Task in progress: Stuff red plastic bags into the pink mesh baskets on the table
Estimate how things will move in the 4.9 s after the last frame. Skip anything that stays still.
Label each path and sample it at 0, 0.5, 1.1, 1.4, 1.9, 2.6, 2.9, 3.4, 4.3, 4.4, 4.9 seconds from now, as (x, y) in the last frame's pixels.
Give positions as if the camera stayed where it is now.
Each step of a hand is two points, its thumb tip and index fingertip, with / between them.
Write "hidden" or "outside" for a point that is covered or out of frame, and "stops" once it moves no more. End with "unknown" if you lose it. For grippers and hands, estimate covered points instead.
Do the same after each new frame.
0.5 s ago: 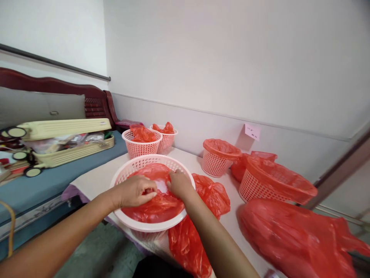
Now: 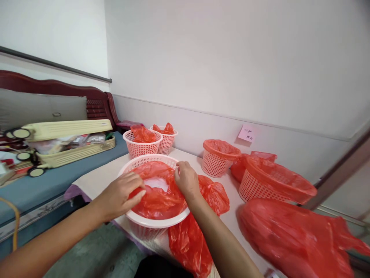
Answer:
large pink mesh basket: (154, 198) (151, 198) (115, 171) (113, 169) (111, 169) (114, 170) stops
red plastic bag: (155, 192) (153, 190) (116, 160) (114, 155) (113, 155) (119, 155) stops
left hand: (144, 192)/(144, 193) (121, 207)/(124, 213) (102, 176)/(101, 179) (106, 172)/(103, 174) (110, 173)/(106, 171) (99, 177)/(97, 167) (98, 193)/(92, 191) (110, 200)/(107, 198) (118, 203)/(116, 207) (127, 209)/(126, 211) (165, 215)/(166, 217)
right hand: (179, 169)/(176, 167) (185, 164)/(181, 163) (177, 225)/(172, 223) (176, 239)/(170, 240) (174, 239)/(169, 240) (173, 238)/(169, 239) (173, 237)/(169, 239) stops

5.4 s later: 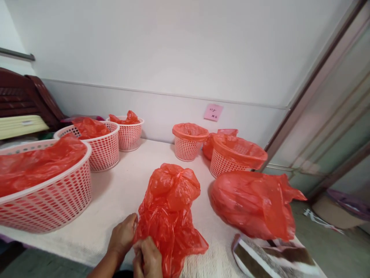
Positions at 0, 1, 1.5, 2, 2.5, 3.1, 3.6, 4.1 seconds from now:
small pink basket with red liner: (189, 142) (189, 142) (189, 142) (191, 141) (169, 128) (151, 188) (129, 203) (129, 204)
right hand: (139, 255)/(132, 252) (178, 206)/(175, 205) (179, 145)/(176, 142) (188, 145)/(187, 144) (175, 140)/(175, 144) (167, 200)/(165, 210) (132, 254)/(132, 261) (127, 275)/outside

